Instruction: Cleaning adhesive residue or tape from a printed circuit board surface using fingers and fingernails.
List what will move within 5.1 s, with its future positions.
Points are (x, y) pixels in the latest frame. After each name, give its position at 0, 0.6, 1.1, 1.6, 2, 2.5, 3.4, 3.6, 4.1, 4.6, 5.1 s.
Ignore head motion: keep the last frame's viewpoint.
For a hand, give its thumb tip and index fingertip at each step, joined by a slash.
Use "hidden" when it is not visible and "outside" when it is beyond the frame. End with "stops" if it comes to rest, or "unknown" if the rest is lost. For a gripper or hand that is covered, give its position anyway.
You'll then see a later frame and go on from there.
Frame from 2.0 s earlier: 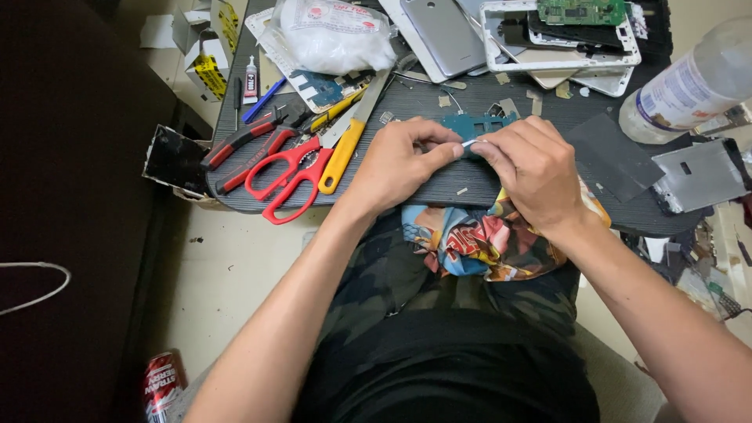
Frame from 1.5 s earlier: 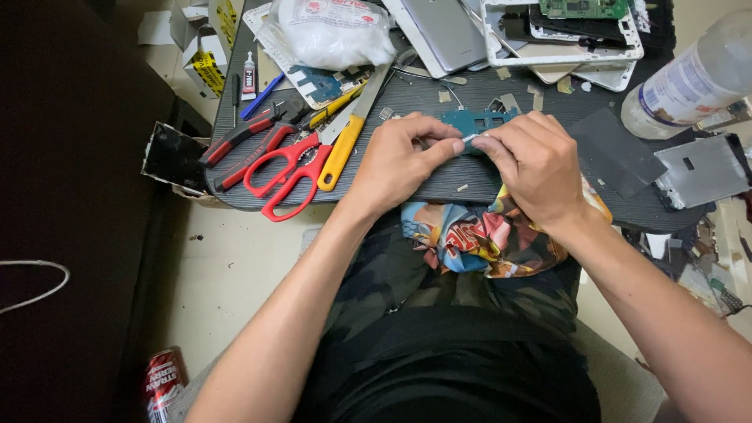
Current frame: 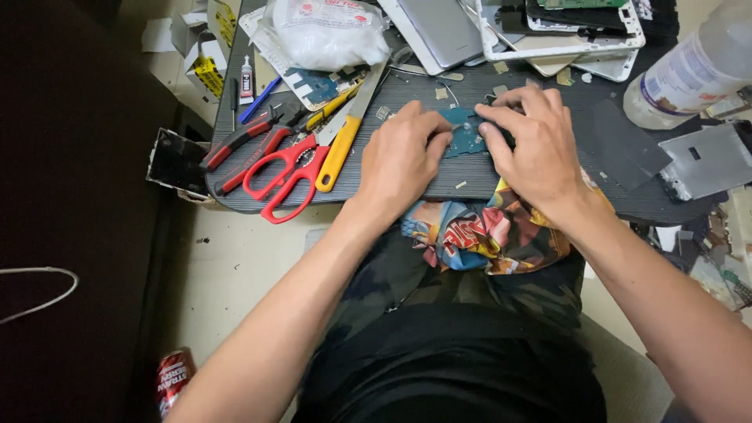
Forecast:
curved metal tweezers: hidden (431, 139) (431, 140) (427, 140) (428, 137) (426, 136) (426, 143) (426, 145) (423, 139) (405, 136) (405, 137)
left hand: (445, 136)/(447, 132) (445, 140)/(448, 138) (448, 138)/(448, 135) (450, 137)/(452, 132) (448, 131)/(451, 121) (451, 127)/(452, 121) (452, 131)/(454, 127) (454, 135)/(454, 132) (449, 134)/(444, 136) (452, 143)/(444, 145) (436, 135)/(428, 142)
right hand: (484, 126)/(478, 111) (485, 127)/(476, 112) (484, 126)/(473, 111) (478, 132)/(474, 123) (481, 123)/(490, 127) (486, 118)/(492, 125) (482, 124)/(485, 121) (480, 127)/(484, 122) (489, 124)/(489, 109) (489, 125)/(489, 107) (485, 122)/(505, 108)

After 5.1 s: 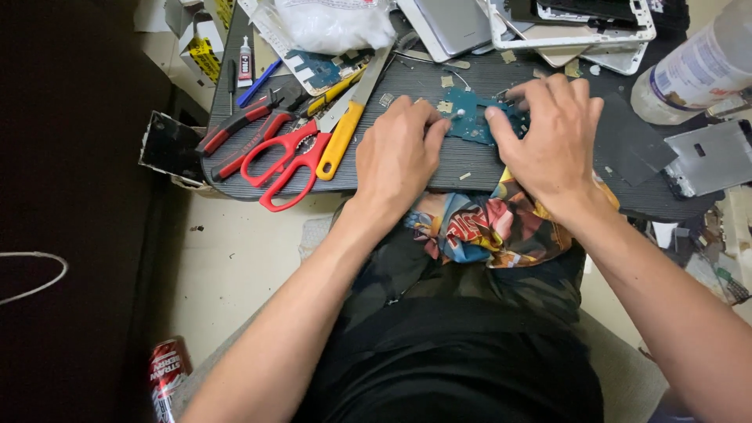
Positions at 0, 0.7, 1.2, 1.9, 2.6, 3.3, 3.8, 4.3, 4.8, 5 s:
teal printed circuit board: (483, 119) (477, 115) (478, 119) (478, 119) (490, 104) (494, 106) (494, 106) (492, 105) (488, 112) (487, 111)
curved metal tweezers: (411, 125) (396, 115) (403, 124) (393, 117) stops
yellow-handled knife: (351, 116) (351, 116) (351, 116) (351, 116) (351, 116) (351, 116) (351, 116) (354, 112) (315, 99) (306, 92)
left hand: (442, 124)/(434, 130) (420, 116)/(407, 115) (416, 125)/(400, 114) (442, 155)/(429, 154) (467, 196)/(465, 175) (471, 193)/(462, 197) (464, 170)/(444, 178) (353, 127)/(340, 95) (320, 111)/(309, 87) (310, 105)/(305, 88)
right hand: (492, 111)/(512, 97) (462, 163)/(473, 157) (474, 124)/(486, 114) (475, 131)/(484, 115) (509, 110)/(510, 90) (542, 90)/(542, 86) (559, 96)/(557, 91) (497, 131)/(509, 85) (493, 135)/(505, 93) (490, 131)/(505, 96)

